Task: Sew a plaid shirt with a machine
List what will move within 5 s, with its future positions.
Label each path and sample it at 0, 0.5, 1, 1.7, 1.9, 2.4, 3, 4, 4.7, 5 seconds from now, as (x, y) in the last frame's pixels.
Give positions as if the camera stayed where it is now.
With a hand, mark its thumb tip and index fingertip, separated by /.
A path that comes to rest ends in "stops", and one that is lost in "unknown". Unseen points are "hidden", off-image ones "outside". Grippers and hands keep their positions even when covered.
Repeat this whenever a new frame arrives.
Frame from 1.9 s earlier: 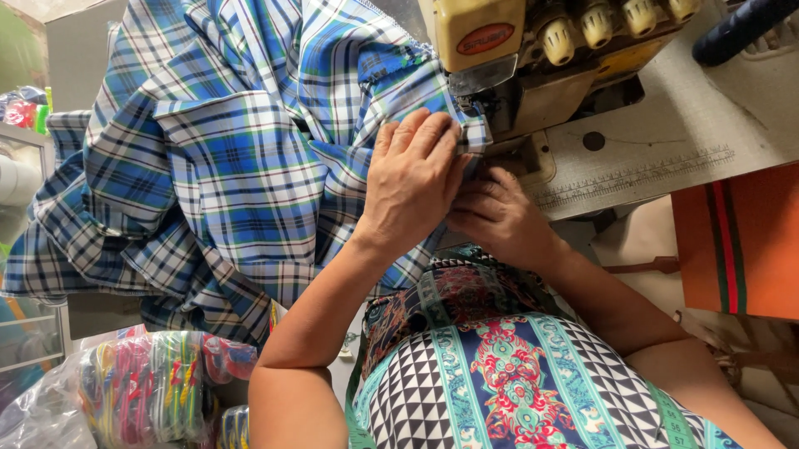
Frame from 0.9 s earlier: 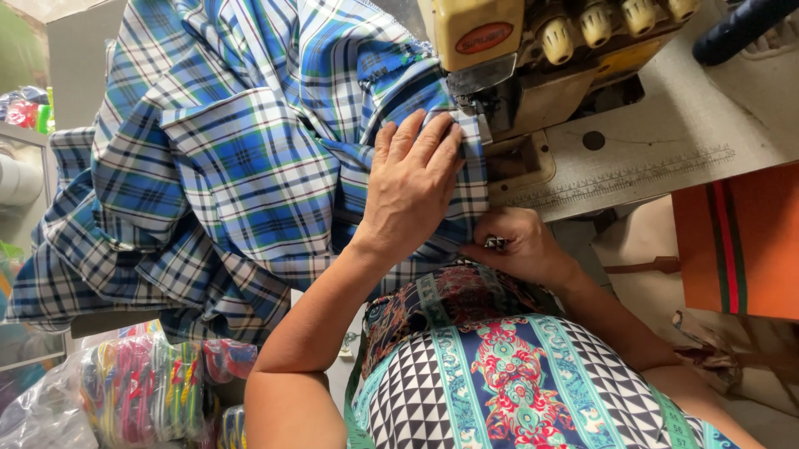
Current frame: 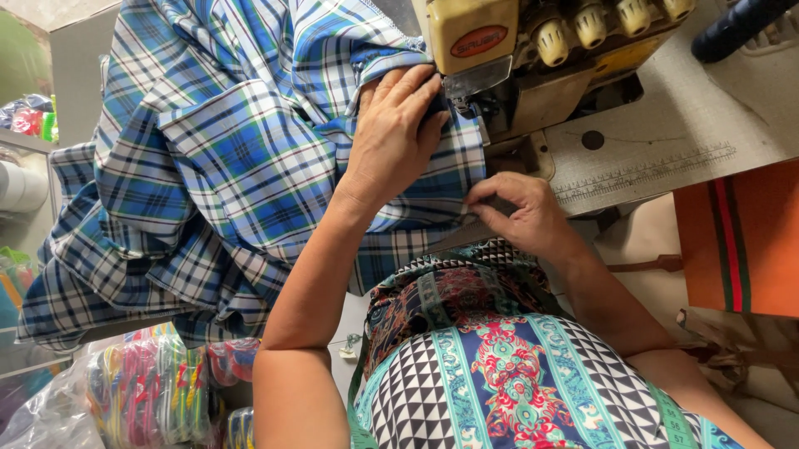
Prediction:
left hand: (444, 112)/(439, 80) (453, 139)/(453, 119) (413, 80)/(416, 83) (422, 74)/(424, 82) (395, 47)/(396, 62) (422, 47)/(423, 36) (340, 37)/outside (451, 119)/(456, 98) (433, 89)/(433, 66) (417, 86)/(415, 66)
right hand: (470, 205)/(467, 201) (458, 213)/(444, 201) (466, 207)/(464, 200) (463, 204)/(464, 198) (466, 204)/(463, 199) (467, 205)/(461, 199) (462, 210)/(459, 200) (468, 203)/(461, 197) (468, 179)/(454, 174) (466, 179)/(458, 172)

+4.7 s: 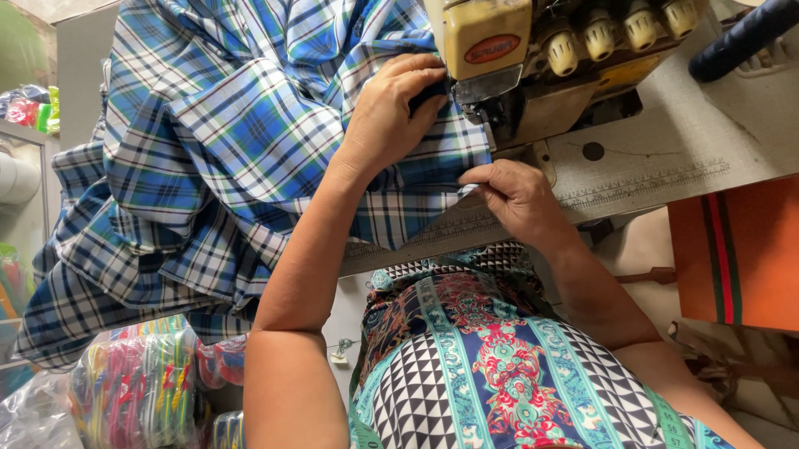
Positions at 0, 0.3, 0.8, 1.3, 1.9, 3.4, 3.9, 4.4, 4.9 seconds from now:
blue and white plaid shirt: (256, 150) (255, 151) (278, 169) (289, 157) (291, 151) (290, 143) (298, 143) (292, 141) (281, 139)
left hand: (445, 96)/(446, 73) (430, 92)/(429, 72) (333, 217)/(325, 218) (516, 220)/(519, 199) (481, 130)/(482, 97) (392, 191)/(398, 153) (499, 173)/(497, 169) (485, 127)/(488, 90) (466, 91)/(471, 55)
right hand: (476, 186)/(462, 180) (474, 185)/(466, 178) (467, 216)/(453, 205) (502, 236)/(494, 231) (506, 217)/(506, 213) (491, 195)/(488, 178) (497, 222)/(484, 210) (508, 208)/(502, 202) (501, 181)/(492, 172)

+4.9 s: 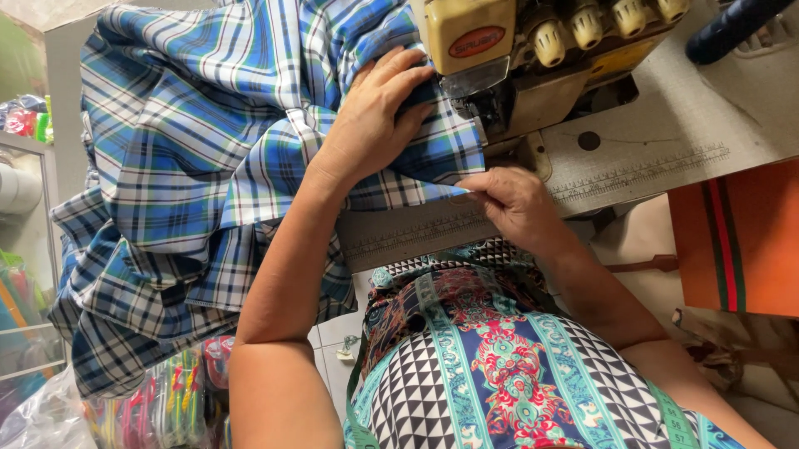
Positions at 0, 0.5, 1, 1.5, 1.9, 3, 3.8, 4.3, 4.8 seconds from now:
blue and white plaid shirt: (240, 165) (233, 178) (238, 197) (246, 192) (266, 190) (287, 179) (289, 176) (283, 181) (280, 181)
left hand: (427, 106)/(430, 69) (376, 100)/(377, 76) (298, 297)/(233, 244) (226, 277)/(103, 245) (91, 188)/(19, 188) (465, 150)/(480, 124) (438, 103)/(457, 85) (478, 168)/(480, 142) (463, 149)/(465, 112)
right hand: (470, 195)/(461, 186) (460, 188)/(449, 181) (309, 184)/(254, 179) (357, 243)/(338, 251) (451, 316)/(427, 331) (503, 307)/(468, 320) (513, 278)/(468, 287) (492, 263)/(457, 275) (479, 258)/(452, 262)

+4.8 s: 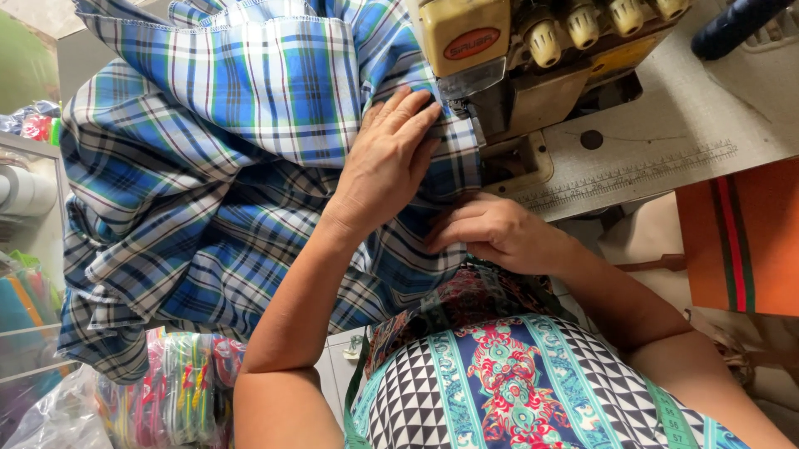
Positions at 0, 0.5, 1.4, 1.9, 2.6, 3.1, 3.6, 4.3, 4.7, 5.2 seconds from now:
left hand: (439, 140)/(439, 104) (429, 111)/(428, 81) (440, 130)/(436, 100) (448, 175)/(458, 149) (452, 148)/(444, 114) (455, 154)/(450, 127) (438, 117)/(437, 84) (451, 158)/(452, 139) (448, 154)/(445, 126) (434, 114)/(434, 87)
right hand: (451, 244)/(427, 249) (457, 232)/(436, 233) (454, 225)/(443, 220) (478, 211)/(458, 210) (450, 251)/(447, 241) (461, 241)/(457, 233) (469, 212)/(471, 191) (454, 250)/(456, 231) (467, 276)/(461, 266) (465, 260)/(461, 252)

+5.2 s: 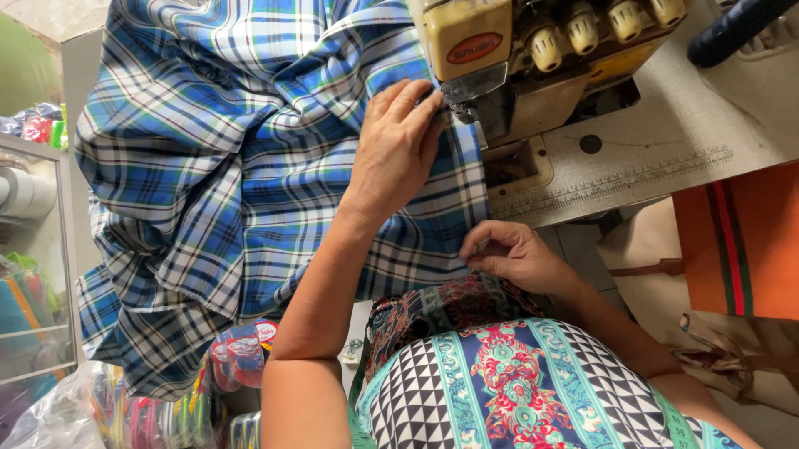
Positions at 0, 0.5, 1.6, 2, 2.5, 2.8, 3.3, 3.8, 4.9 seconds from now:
blue and white plaid shirt: (265, 165) (263, 171) (261, 167) (258, 162) (260, 156) (261, 158) (262, 155) (257, 155) (262, 148)
left hand: (440, 118)/(441, 92) (447, 152)/(447, 133) (431, 88)/(430, 59) (424, 64)/(422, 37) (457, 163)/(455, 139) (456, 152)/(455, 130) (450, 122)/(447, 96) (436, 99)/(432, 82) (435, 102)/(436, 73)
right hand: (469, 263)/(466, 255) (472, 253)/(468, 246) (462, 231)/(464, 215) (457, 213)/(459, 200) (454, 232)/(456, 224) (461, 239)/(458, 228) (465, 222)/(465, 215) (470, 202)/(463, 195) (474, 192)/(463, 188)

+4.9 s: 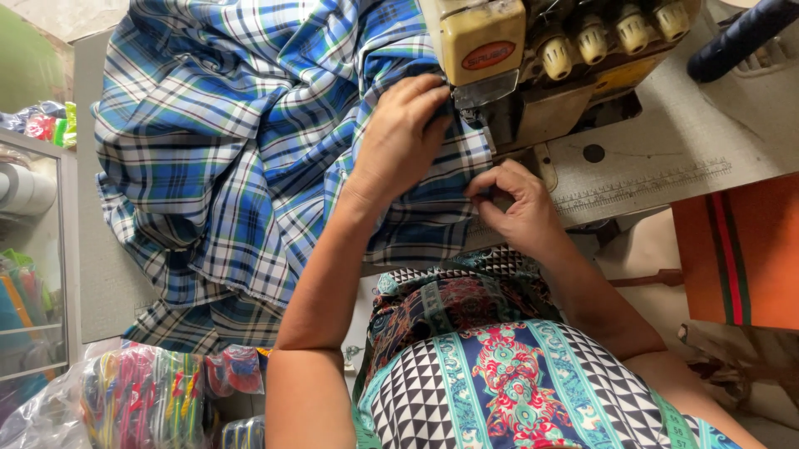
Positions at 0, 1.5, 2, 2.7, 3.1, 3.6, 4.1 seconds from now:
left hand: (443, 113)/(446, 84) (458, 120)/(452, 92) (468, 133)/(460, 128) (462, 128)/(458, 104) (457, 122)/(452, 104) (462, 145)/(458, 123) (463, 145)/(457, 142)
right hand: (478, 201)/(468, 196) (474, 228)/(473, 219) (479, 218)/(477, 209) (470, 200)/(471, 192) (471, 204)/(471, 191) (475, 204)/(462, 200) (476, 190)/(469, 171)

